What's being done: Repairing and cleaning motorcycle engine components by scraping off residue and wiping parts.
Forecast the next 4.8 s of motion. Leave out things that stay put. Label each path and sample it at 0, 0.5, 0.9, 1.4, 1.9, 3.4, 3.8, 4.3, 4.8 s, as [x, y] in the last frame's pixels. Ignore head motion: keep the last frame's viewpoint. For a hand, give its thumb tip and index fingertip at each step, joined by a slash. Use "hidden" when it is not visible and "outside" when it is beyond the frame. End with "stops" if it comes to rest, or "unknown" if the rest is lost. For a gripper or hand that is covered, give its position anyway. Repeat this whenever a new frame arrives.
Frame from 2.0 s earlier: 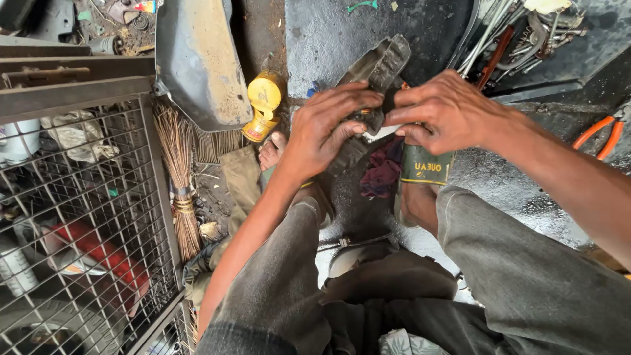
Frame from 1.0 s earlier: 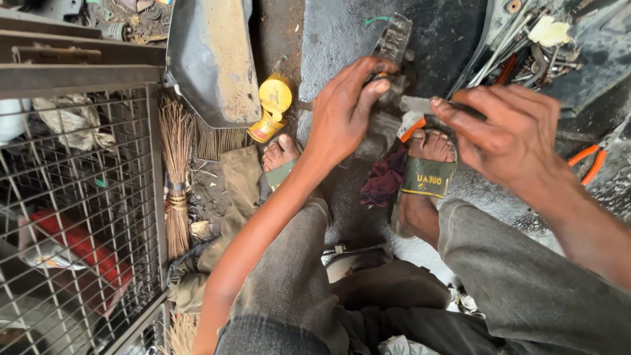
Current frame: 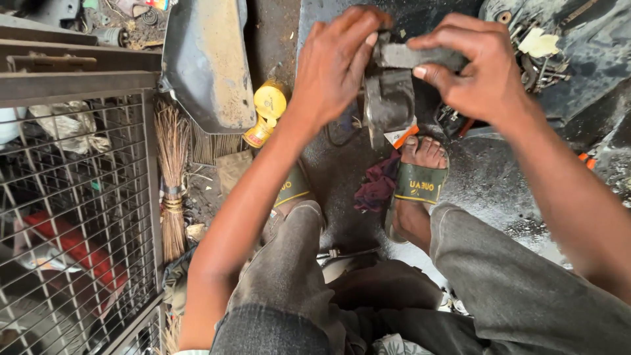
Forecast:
metal engine stator cover: [388, 84] [358, 36] [337, 33] [335, 45] [337, 53] [352, 60] stops
flat metal scraper blade: [419, 57] [436, 60] [410, 37] [424, 77] [410, 115] [391, 99] [380, 91] [366, 100] [374, 91]
left hand: [375, 37]/[384, 22] [295, 17]/outside [285, 99]/[266, 66] [242, 81]/[244, 65] [269, 50]/[230, 43] [342, 85]/[301, 32] [342, 84]/[302, 35] [342, 86]/[302, 35] [349, 96]/[301, 35]
right hand: [425, 72]/[419, 50] [434, 77]/[440, 54] [411, 53]/[416, 34] [426, 91]/[430, 75] [412, 131]/[413, 113] [392, 116]/[381, 85] [392, 109]/[375, 79] [387, 117]/[362, 97] [386, 114]/[381, 80]

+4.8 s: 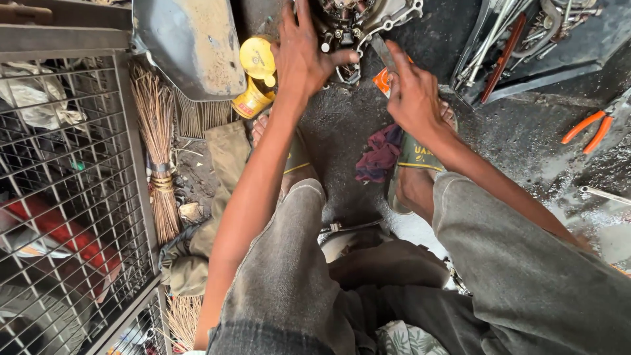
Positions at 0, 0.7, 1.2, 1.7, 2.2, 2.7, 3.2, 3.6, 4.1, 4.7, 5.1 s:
metal engine stator cover: [355, 20] [352, 18] [348, 18] [349, 15] [350, 13] [347, 1] [345, 11] stops
flat metal scraper blade: [384, 53] [380, 55] [373, 57] [368, 58] [372, 77] [371, 87] [395, 38] [406, 16] [410, 12] [412, 17] [408, 17]
left hand: [354, 61]/outside [354, 63]/outside [352, 47]/outside [360, 51]/outside [359, 46]/outside [361, 46]/outside [359, 49]/outside [360, 47]/outside [359, 49]/outside [362, 47]/outside [364, 49]/[276, 1]
right hand: [396, 79]/[391, 39] [404, 70]/[384, 51] [402, 70]/[383, 50] [388, 69]/[380, 57] [390, 96]/[377, 77] [389, 101]/[378, 88] [405, 73]/[400, 37] [414, 54]/[413, 11] [423, 51]/[409, 10] [409, 51]/[414, 8] [413, 46]/[411, 4]

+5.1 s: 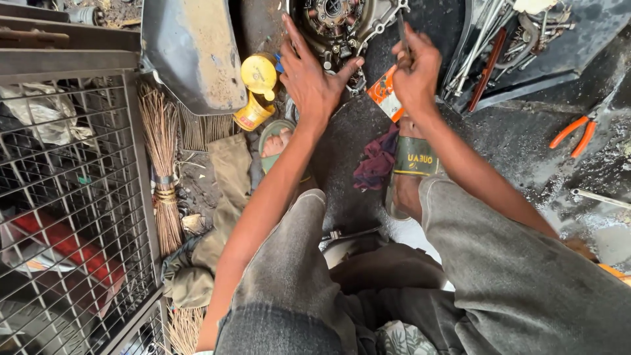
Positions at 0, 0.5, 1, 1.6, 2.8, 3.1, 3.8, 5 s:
flat metal scraper blade: [403, 32] [410, 16] [400, 26] [399, 31] [389, 39] [400, 40] [388, 38] [387, 41]
right hand: [408, 59]/[406, 20] [444, 39]/[416, 17] [426, 61]/[395, 31] [434, 53]/[404, 24] [399, 52]/[393, 35] [412, 52]/[403, 33] [415, 50]/[404, 33] [392, 49]/[396, 55]

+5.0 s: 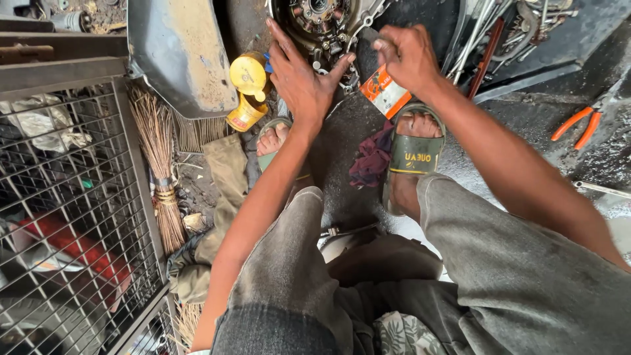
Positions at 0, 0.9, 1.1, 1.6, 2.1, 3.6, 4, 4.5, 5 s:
metal engine stator cover: [323, 22] [327, 22] [332, 19] [328, 18] [328, 24] [331, 15] [334, 22] [337, 12] [337, 20]
flat metal scraper blade: [373, 36] [368, 40] [371, 38] [361, 42] [366, 44] [390, 69] [368, 61] [375, 77] [385, 53]
right hand: [379, 44]/[383, 50] [396, 46]/[383, 35] [397, 45]/[389, 36] [400, 43]/[380, 38] [393, 50]/[378, 45] [414, 88]/[406, 83] [388, 65]/[390, 64] [393, 90]/[389, 83] [399, 61]/[397, 59]

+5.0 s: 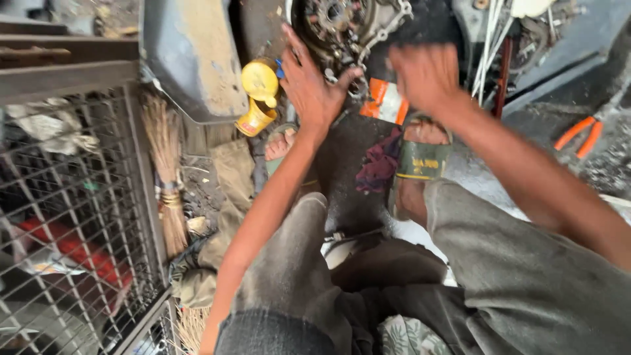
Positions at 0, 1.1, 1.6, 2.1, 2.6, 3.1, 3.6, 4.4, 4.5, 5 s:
flat metal scraper blade: [388, 61] [392, 50] [382, 51] [398, 72] [406, 56] [369, 71] [380, 77] [382, 69] [383, 41] [380, 62]
right hand: [402, 69]/[400, 67] [412, 61]/[404, 49] [394, 75]/[390, 64] [411, 86]/[406, 74] [415, 76]/[409, 54] [384, 87]/[384, 65] [403, 87]/[397, 74] [407, 81]/[399, 66] [401, 77]/[396, 59] [395, 83]/[389, 68]

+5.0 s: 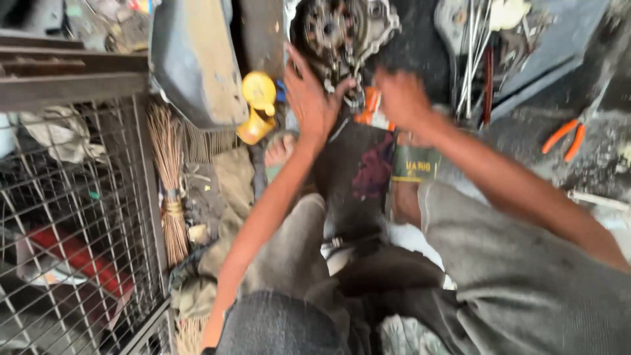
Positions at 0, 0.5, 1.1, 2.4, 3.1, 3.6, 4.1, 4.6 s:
flat metal scraper blade: [377, 75] [377, 60] [374, 68] [370, 67] [370, 70] [369, 71] [395, 61] [382, 69]
right hand: [391, 95]/[385, 80] [385, 82]/[380, 73] [374, 80]/[381, 76] [396, 85]/[379, 67] [387, 90]/[376, 83] [391, 96]/[382, 79] [394, 76]/[381, 63] [382, 71]/[372, 73]

